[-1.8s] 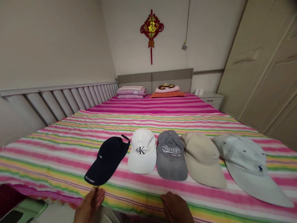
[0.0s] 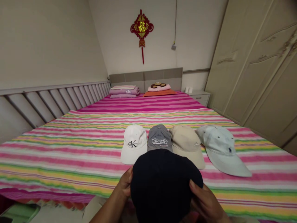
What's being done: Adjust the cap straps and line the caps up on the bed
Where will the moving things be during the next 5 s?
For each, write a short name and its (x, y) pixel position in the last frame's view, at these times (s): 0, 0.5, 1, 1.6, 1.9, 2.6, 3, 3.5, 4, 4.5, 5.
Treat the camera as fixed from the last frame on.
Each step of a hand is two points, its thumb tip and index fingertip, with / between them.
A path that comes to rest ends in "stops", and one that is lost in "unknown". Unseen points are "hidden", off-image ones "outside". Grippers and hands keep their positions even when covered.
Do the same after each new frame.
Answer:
dark navy baseball cap: (165, 185) (170, 187) (173, 191) (167, 202) (168, 208) (164, 206) (165, 207) (166, 211) stops
left hand: (132, 179)/(135, 171) (138, 171)/(139, 164) (141, 175)/(147, 166) (152, 172)/(156, 167) (156, 172)/(159, 172) (158, 175)/(155, 171) (158, 175)/(155, 171) (159, 179)/(158, 174) (161, 181)/(160, 176) stops
right hand: (189, 179)/(179, 172) (200, 177)/(191, 169) unknown

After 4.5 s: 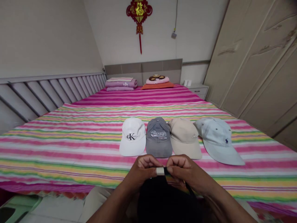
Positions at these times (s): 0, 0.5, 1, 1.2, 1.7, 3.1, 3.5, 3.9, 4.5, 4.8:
left hand: (162, 172)/(160, 168) (161, 171)/(159, 167) (163, 172)/(161, 169) (163, 172)/(161, 168) (159, 175)/(157, 169) (162, 177)/(161, 169) (163, 179)/(162, 169) (163, 178)/(161, 168) (158, 178)/(158, 170) (159, 174)/(157, 174)

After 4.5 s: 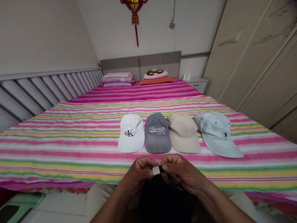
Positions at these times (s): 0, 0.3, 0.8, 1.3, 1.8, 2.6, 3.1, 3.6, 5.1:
left hand: (156, 174)/(156, 166) (158, 170)/(156, 170) (157, 170)/(155, 168) (159, 172)/(156, 169) (160, 170)/(158, 168) (158, 173)/(158, 164) (155, 169)/(155, 162) (156, 171)/(157, 165) (149, 174)/(147, 174)
right hand: (162, 165)/(164, 170) (161, 167)/(163, 170) (160, 167)/(163, 171) (160, 170)/(164, 173) (161, 169)/(165, 171) (160, 168)/(164, 164) (164, 161)/(165, 168) (162, 163)/(165, 168) (161, 178)/(162, 177)

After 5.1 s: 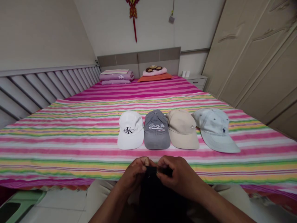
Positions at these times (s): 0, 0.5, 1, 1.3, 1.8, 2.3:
left hand: (148, 169)/(146, 169) (153, 167)/(149, 170) (146, 161)/(143, 164) (147, 161)/(147, 166) (149, 167)/(145, 171) (152, 169)/(154, 172)
right hand: (160, 173)/(161, 172) (156, 166)/(155, 166) (164, 157)/(164, 168) (155, 170)/(153, 162) (153, 172)/(153, 172) (154, 171)/(153, 172)

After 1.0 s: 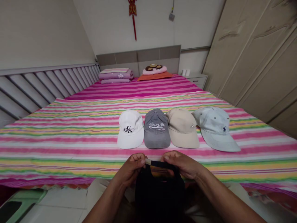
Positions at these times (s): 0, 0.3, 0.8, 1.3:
left hand: (146, 160)/(143, 164) (148, 160)/(147, 165) (149, 166)/(145, 170) (152, 169)/(154, 171)
right hand: (164, 156)/(164, 167) (155, 169)/(153, 161) (153, 172)/(153, 171) (154, 170)/(153, 171)

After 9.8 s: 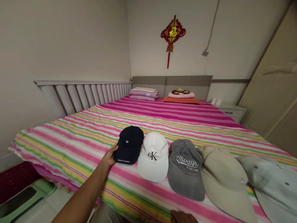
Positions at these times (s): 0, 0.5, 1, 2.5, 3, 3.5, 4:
left hand: (120, 148)/(121, 140) (119, 151)/(119, 146) (114, 163)/(111, 161) (118, 164)/(117, 164) (144, 178)/(143, 179) (147, 176)/(146, 179) (148, 176)/(147, 179)

